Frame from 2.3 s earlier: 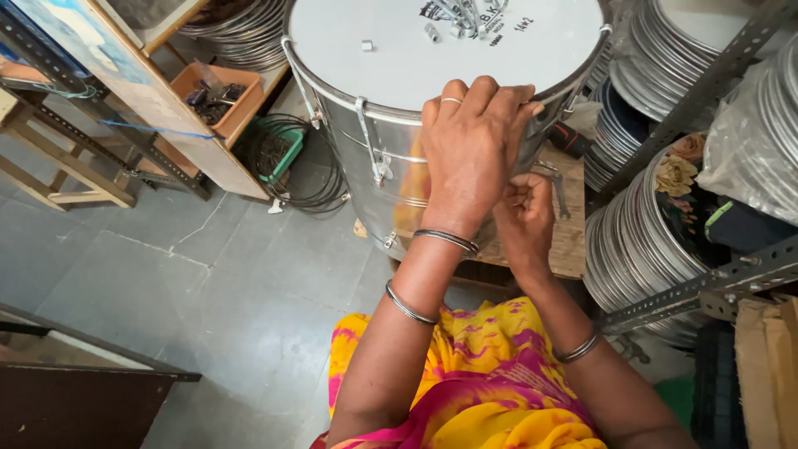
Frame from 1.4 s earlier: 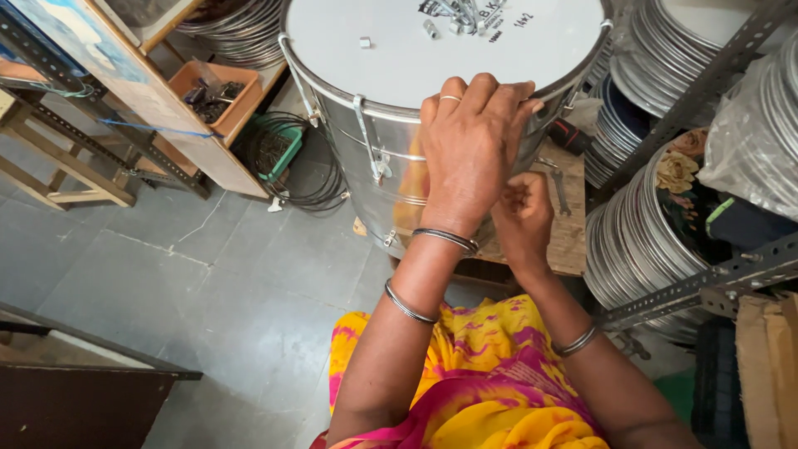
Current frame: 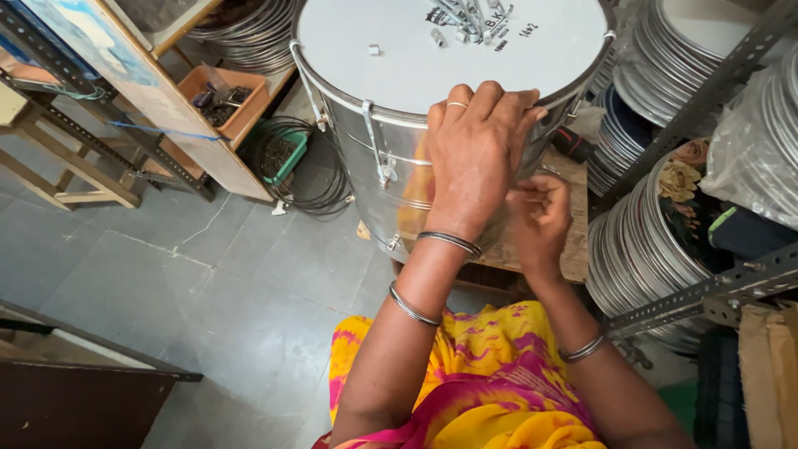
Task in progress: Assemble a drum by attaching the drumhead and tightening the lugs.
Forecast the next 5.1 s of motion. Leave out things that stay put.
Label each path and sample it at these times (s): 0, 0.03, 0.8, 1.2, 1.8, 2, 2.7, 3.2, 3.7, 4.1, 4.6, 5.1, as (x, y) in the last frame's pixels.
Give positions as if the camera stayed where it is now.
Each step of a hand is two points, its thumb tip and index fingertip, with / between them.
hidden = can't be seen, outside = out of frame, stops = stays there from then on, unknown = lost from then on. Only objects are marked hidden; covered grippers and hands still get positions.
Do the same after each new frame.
left hand: (537, 114)/(531, 94) (536, 114)/(531, 94) (536, 110)/(529, 93) (534, 114)/(525, 93) (537, 114)/(529, 94) (535, 114)/(529, 94) (535, 114)/(529, 94) (535, 116)/(529, 94) (534, 116)/(531, 96) (537, 117)/(531, 95) (539, 116)/(533, 94) (538, 120)/(519, 107)
right hand: (511, 196)/(531, 183) (514, 195)/(535, 182) (492, 197)/(574, 139) (505, 191)/(553, 157) (498, 193)/(508, 189) (494, 194)/(513, 186) (500, 200)/(520, 184) (492, 198)/(505, 191) (495, 198)/(512, 188) (499, 192)/(512, 193) (502, 193)/(507, 200) (498, 189)/(510, 194)

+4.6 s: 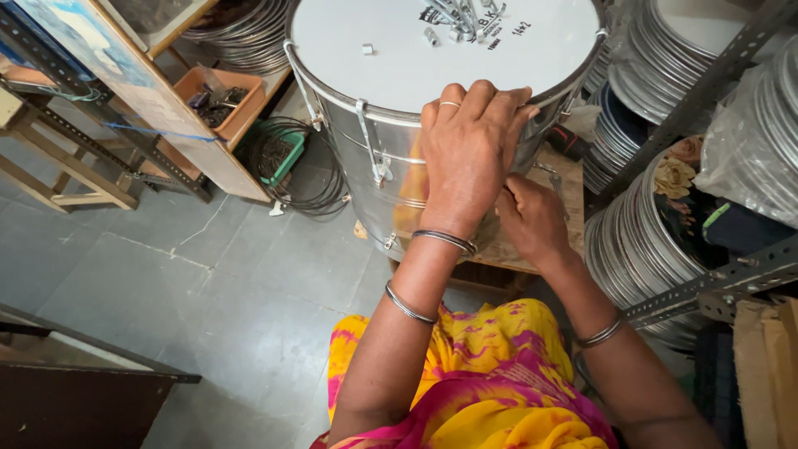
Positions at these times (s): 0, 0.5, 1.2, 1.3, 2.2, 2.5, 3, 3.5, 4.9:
steel drum with white drumhead: (441, 96) (441, 96) (438, 96) (439, 96) (431, 93) (428, 96) (431, 88) (417, 91) (431, 83)
left hand: (531, 111)/(525, 89) (531, 115)/(511, 103) (524, 111)/(510, 100) (525, 110)/(511, 101) (526, 108)/(511, 100) (522, 113)/(518, 89) (514, 142)/(507, 115) (520, 116)/(518, 85) (528, 117)/(527, 82)
right hand: (497, 188)/(502, 196) (493, 185)/(505, 190) (489, 189)/(503, 188) (489, 184)/(502, 186) (569, 115)/(562, 121) outside/(473, 7) (379, 41)/(365, 44) (513, 13)/(502, 9) outside

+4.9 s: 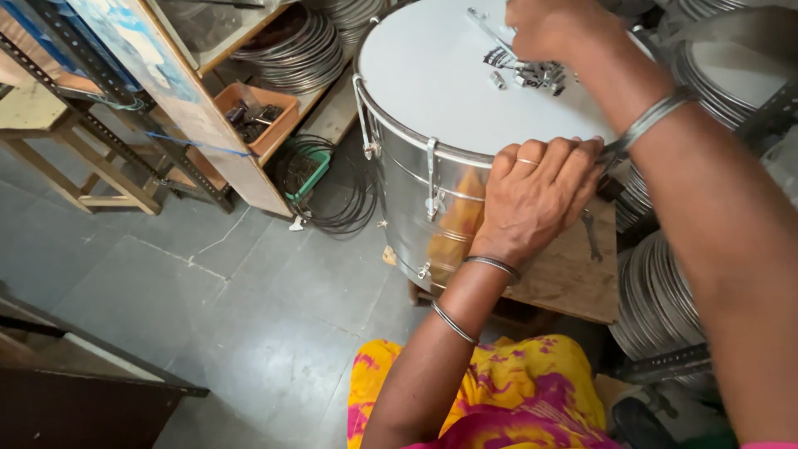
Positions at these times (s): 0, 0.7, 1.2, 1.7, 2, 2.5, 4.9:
hooked metal tension rod: hidden hidden (686, 52) (587, 13) (529, 46) (546, 11) hidden

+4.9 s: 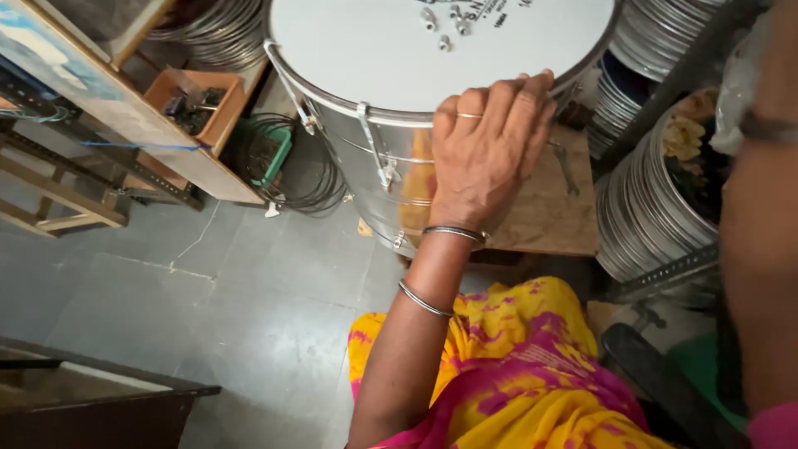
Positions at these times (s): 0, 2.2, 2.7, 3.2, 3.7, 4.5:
steel drum with white drumhead: (439, 90) (433, 97) (420, 98) (440, 88) (433, 98) (424, 89)
handful of small silver nuts: (449, 25) (449, 25) (449, 25) (449, 25) (449, 25) (481, 21)
left hand: (546, 104)/(543, 65) (534, 114)/(534, 76) (521, 111)/(519, 73) (530, 111)/(530, 74) (529, 116)/(530, 78) (530, 117)/(531, 73)

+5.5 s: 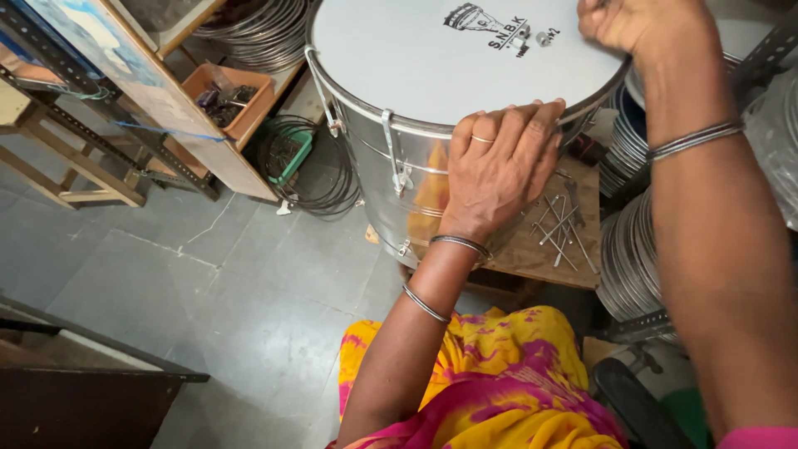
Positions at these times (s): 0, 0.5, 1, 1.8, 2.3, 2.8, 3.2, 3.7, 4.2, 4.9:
steel drum with white drumhead: (461, 100) (468, 106) (470, 117) (501, 112) (502, 101) (499, 100) stops
handful of small silver nuts: (594, 19) hidden hidden (572, 252) (566, 242) (559, 231) stops
left hand: (551, 132)/(556, 94) (552, 139)/(557, 103) (554, 147)/(559, 110) (569, 144)/(573, 115) (565, 144)/(570, 118) (572, 140)/(580, 110) (571, 144)/(581, 109) (572, 145)/(581, 111) (574, 146)/(583, 111) (578, 140)/(585, 103)
right hand: outside (476, 48)/(505, 37) outside/(710, 21) (562, 240)/(561, 236) (552, 237)/(547, 233) (605, 155)/(606, 147) (597, 140)/(599, 136) (598, 140)/(599, 135) (606, 139)/(597, 134) (591, 156)/(588, 152)

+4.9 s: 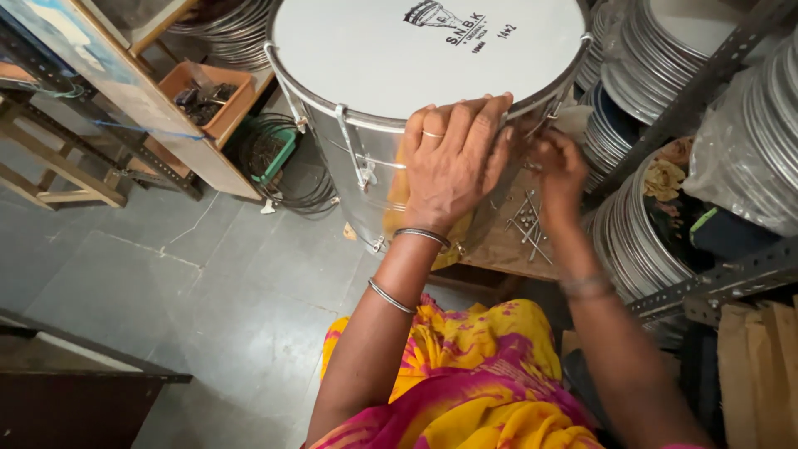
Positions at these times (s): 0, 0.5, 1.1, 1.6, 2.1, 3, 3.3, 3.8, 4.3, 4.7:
steel drum with white drumhead: (424, 91) (426, 94) (438, 101) (431, 112) (438, 101) (432, 91) (420, 93) (397, 90) (396, 97) (399, 99)
left hand: (505, 125)/(505, 89) (502, 128)/(505, 87) (471, 119)/(448, 80) (434, 147)/(403, 117) (423, 206)/(390, 181) (370, 130)/(338, 183) (324, 159)/(268, 115) (288, 170)/(214, 111) (290, 173)/(239, 117) (297, 171)/(261, 120)
right hand: (543, 144)/(540, 140) (486, 191)/(490, 185) (501, 189)/(504, 182) (558, 172)/(555, 178) (543, 188)/(539, 189) (595, 2)/outside (644, 9)/outside (549, 80)/(537, 71) (536, 80)/(532, 62) (545, 78)/(533, 70)

